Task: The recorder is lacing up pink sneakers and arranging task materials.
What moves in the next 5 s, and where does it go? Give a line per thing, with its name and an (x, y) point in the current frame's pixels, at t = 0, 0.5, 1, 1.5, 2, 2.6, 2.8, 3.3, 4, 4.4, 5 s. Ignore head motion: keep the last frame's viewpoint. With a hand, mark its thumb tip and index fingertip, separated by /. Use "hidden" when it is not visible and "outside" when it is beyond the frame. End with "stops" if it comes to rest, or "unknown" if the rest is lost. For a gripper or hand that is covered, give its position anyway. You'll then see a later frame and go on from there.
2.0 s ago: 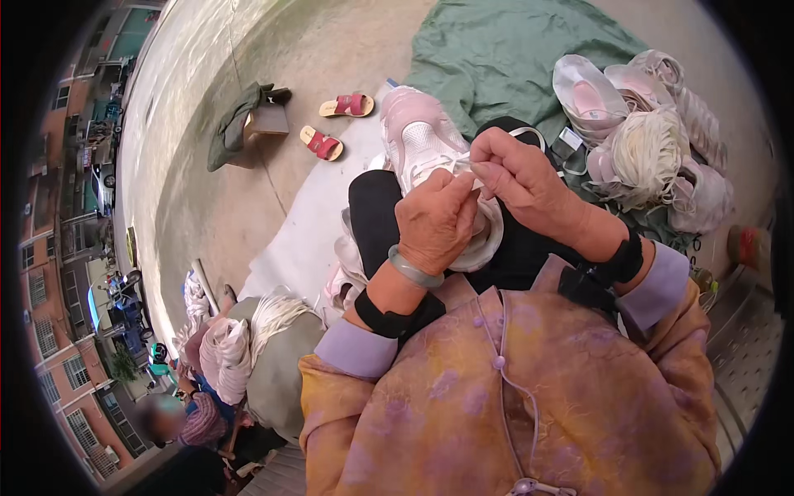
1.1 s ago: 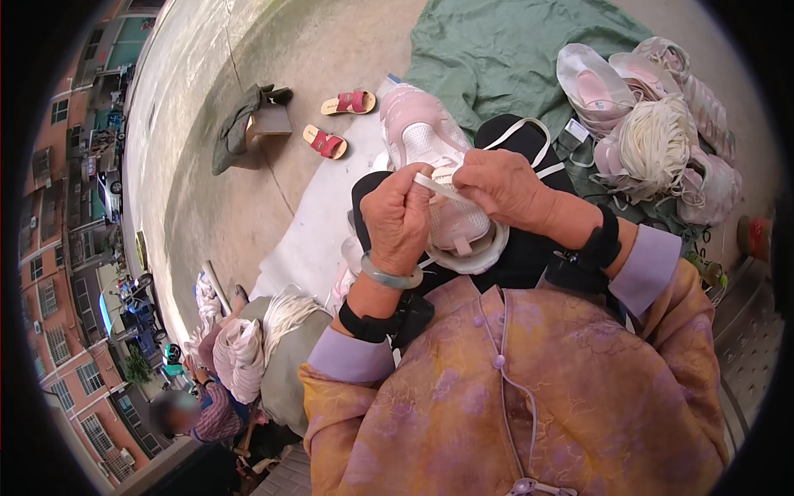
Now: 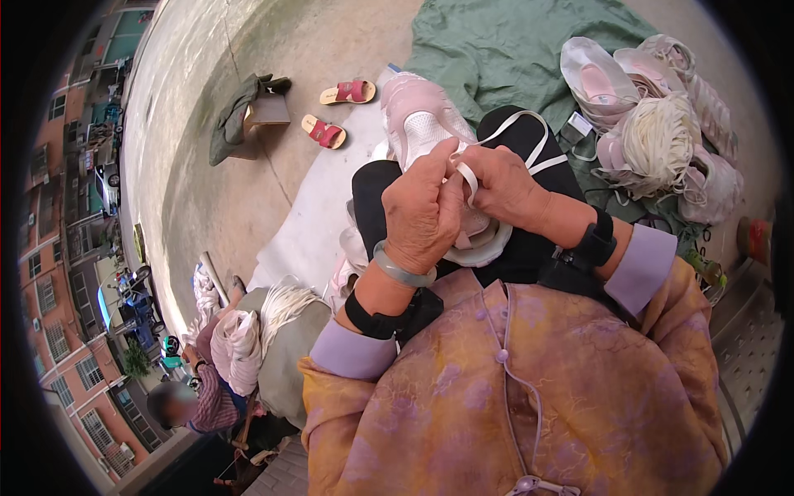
pink and white sneaker upper: (432, 139) (438, 160) (438, 162) (446, 165) stops
white flat shoelace: (466, 175) (448, 176) (450, 178) (446, 183) (444, 181) (444, 179) (446, 179) stops
left hand: (449, 178)/(448, 151) (435, 206)/(431, 194) (436, 195)/(429, 193) (283, 284)/(277, 283) (398, 216)/(396, 210) (347, 261)/(344, 258) (293, 280)/(291, 279) (295, 253)/(306, 263) (403, 195)/(405, 197) (399, 206)/(402, 209) (409, 188)/(407, 191)
right hand: (459, 188)/(456, 179) (468, 184)/(463, 174) (465, 194)/(462, 180) (504, 173)/(484, 168) (536, 177)/(527, 157) (600, 166)/(599, 159) (664, 163)/(661, 156) (629, 150)/(625, 166) (494, 169)/(493, 168) (492, 175)/(493, 173) (483, 185)/(491, 180)

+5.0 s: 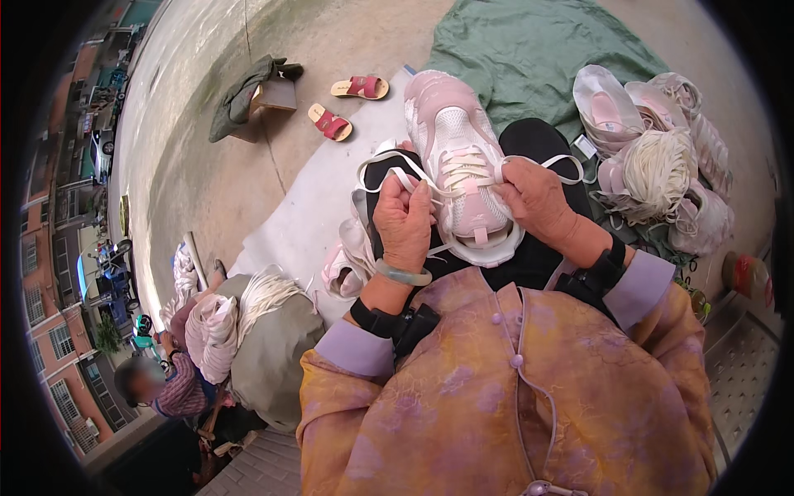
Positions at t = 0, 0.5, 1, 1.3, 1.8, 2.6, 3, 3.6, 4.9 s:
pink and white sneaker upper: (463, 165) (460, 167) (459, 164) (456, 161) (453, 158) (454, 167) (455, 166) (455, 164) (456, 139)
white flat shoelace: (466, 175) (464, 175) (462, 174) (461, 168) (459, 161) (460, 179) (458, 176) (457, 178) (482, 161)
left hand: (425, 182)/(421, 185) (428, 180)/(425, 185) (431, 187)/(423, 186) (438, 186)/(429, 182) (438, 177)/(424, 170) (398, 181)/(400, 180) (415, 188)/(419, 189) (393, 159)/(421, 191) (481, 188)/(479, 174)
right hand: (497, 189)/(505, 185) (502, 195)/(511, 192) (463, 212)/(464, 204) (460, 204)/(458, 192) (458, 196)/(458, 190) (647, 234)/(654, 239) (615, 238)/(616, 226) (541, 224)/(540, 219) (496, 194)/(499, 181)

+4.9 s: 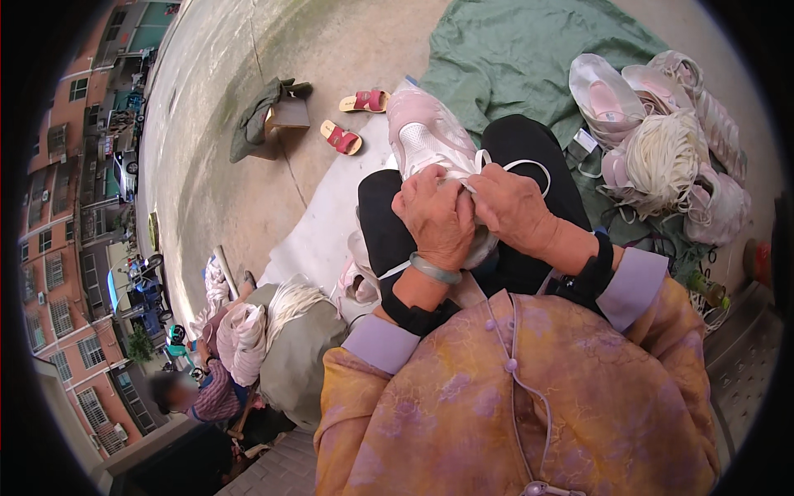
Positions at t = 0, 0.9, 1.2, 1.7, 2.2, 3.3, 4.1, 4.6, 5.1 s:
pink and white sneaker upper: (434, 154) (444, 173) (443, 174) (440, 177) (440, 177) (439, 166) stops
white flat shoelace: (462, 171) (447, 189) (446, 189) (442, 194) (442, 197) (440, 179) stops
left hand: (464, 197)/(461, 184) (347, 276)/(342, 271) (399, 240)/(395, 217) (411, 246)/(412, 234) (354, 297)/(358, 291) (419, 228)/(424, 223) (370, 254)/(371, 246) (327, 280)/(327, 273) (310, 292)/(307, 288)
right hand: (477, 202)/(478, 189) (495, 180)/(495, 157) (495, 173)/(493, 162) (492, 159)/(490, 151) (481, 195)/(479, 186) (475, 187)/(487, 166) (473, 197)/(470, 165) (475, 202)/(472, 175) (517, 233)/(505, 214)

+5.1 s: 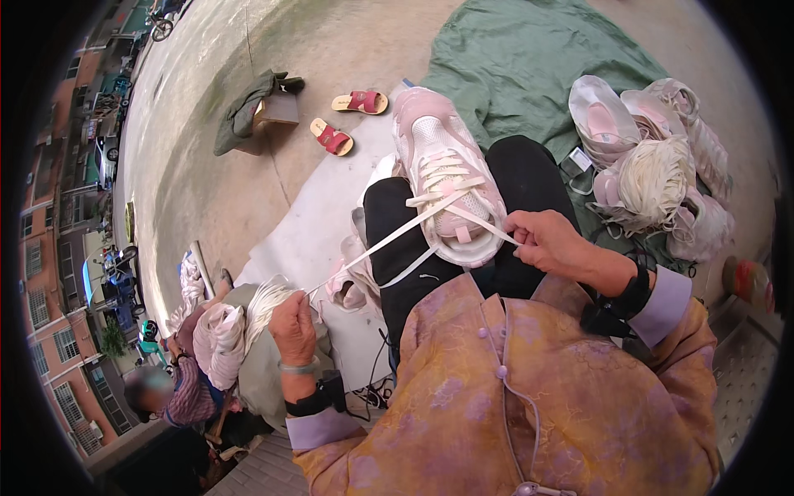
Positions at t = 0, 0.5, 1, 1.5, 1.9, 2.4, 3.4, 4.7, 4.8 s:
left hand: (304, 299)/(301, 294) (302, 308)/(295, 301) (296, 307)/(294, 303) (281, 312)/(280, 308) (361, 443)/(363, 430) (524, 343)/(526, 331) (280, 285)/(279, 287) (406, 222)/(411, 218) (407, 222)/(412, 218)
right hand: (521, 249)/(510, 230) (600, 190)/(600, 185) (603, 204)/(599, 194) (598, 206)/(592, 196) (551, 189)/(538, 174) (522, 229)/(523, 220) (627, 205)/(629, 210) (498, 182)/(494, 181) (498, 182)/(494, 181)

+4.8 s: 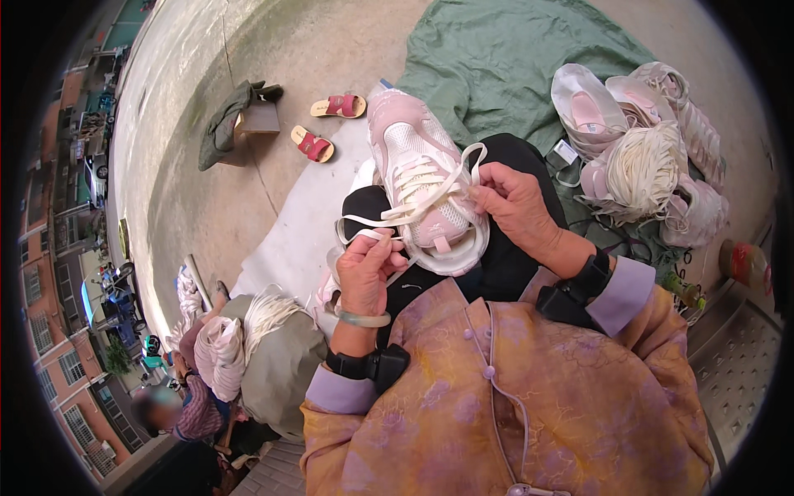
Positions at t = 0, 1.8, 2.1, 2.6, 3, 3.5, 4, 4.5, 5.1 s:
left hand: (383, 237)/(388, 232) (406, 218)/(403, 229) (408, 220)/(402, 229) (399, 225)/(400, 232) (381, 221)/(380, 217) (383, 234)/(376, 224) (451, 216)/(457, 204) (439, 221)/(441, 229) (371, 244)/(368, 239)
right hand: (472, 190)/(469, 189) (428, 227)/(421, 225) (426, 228)/(418, 226) (418, 228)/(413, 232) (469, 240)/(472, 249) (523, 219)/(525, 211) (461, 189)/(466, 201) (462, 194)/(462, 196) (479, 174)/(466, 176)

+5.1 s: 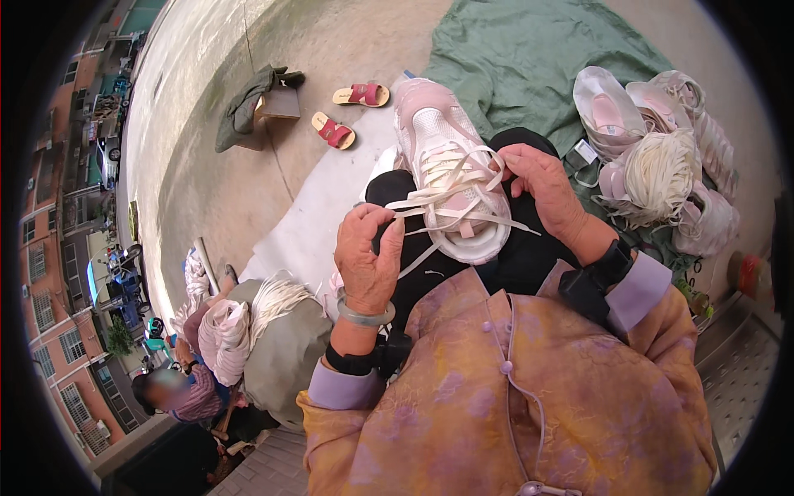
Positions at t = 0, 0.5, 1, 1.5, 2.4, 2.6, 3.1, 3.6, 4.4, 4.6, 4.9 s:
pink and white sneaker upper: (450, 169) (446, 169) (446, 166) (449, 169) (449, 168) (443, 168) (436, 173) (457, 179) (418, 179) stops
white flat shoelace: (452, 190) (453, 187) (452, 184) (451, 187) (463, 184) (465, 178) (460, 180) (463, 174) (442, 182) stops
pink and white sneaker upper: (357, 253) (357, 253) (357, 253) (357, 253) (357, 253) (366, 260) (338, 243) (329, 260) (340, 209) (337, 214) (335, 230)
left hand: (397, 223)/(394, 219) (400, 202)/(404, 195) (420, 201)/(421, 199) (378, 193)/(373, 196) (335, 225)/(340, 225) (343, 257)/(343, 257) (319, 269)/(321, 276) (286, 277)/(287, 265) (322, 265)/(326, 244) (312, 265)/(337, 230) (294, 262)/(311, 283)
right hand: (508, 160)/(494, 162) (499, 165)/(490, 162) (484, 182)/(486, 177) (492, 149)/(498, 154) (507, 170)/(508, 175) (509, 166)/(512, 171) (502, 186)/(502, 171) (491, 168)/(493, 160) (369, 302)/(352, 260) (366, 291)/(355, 267) (365, 276)/(357, 267)

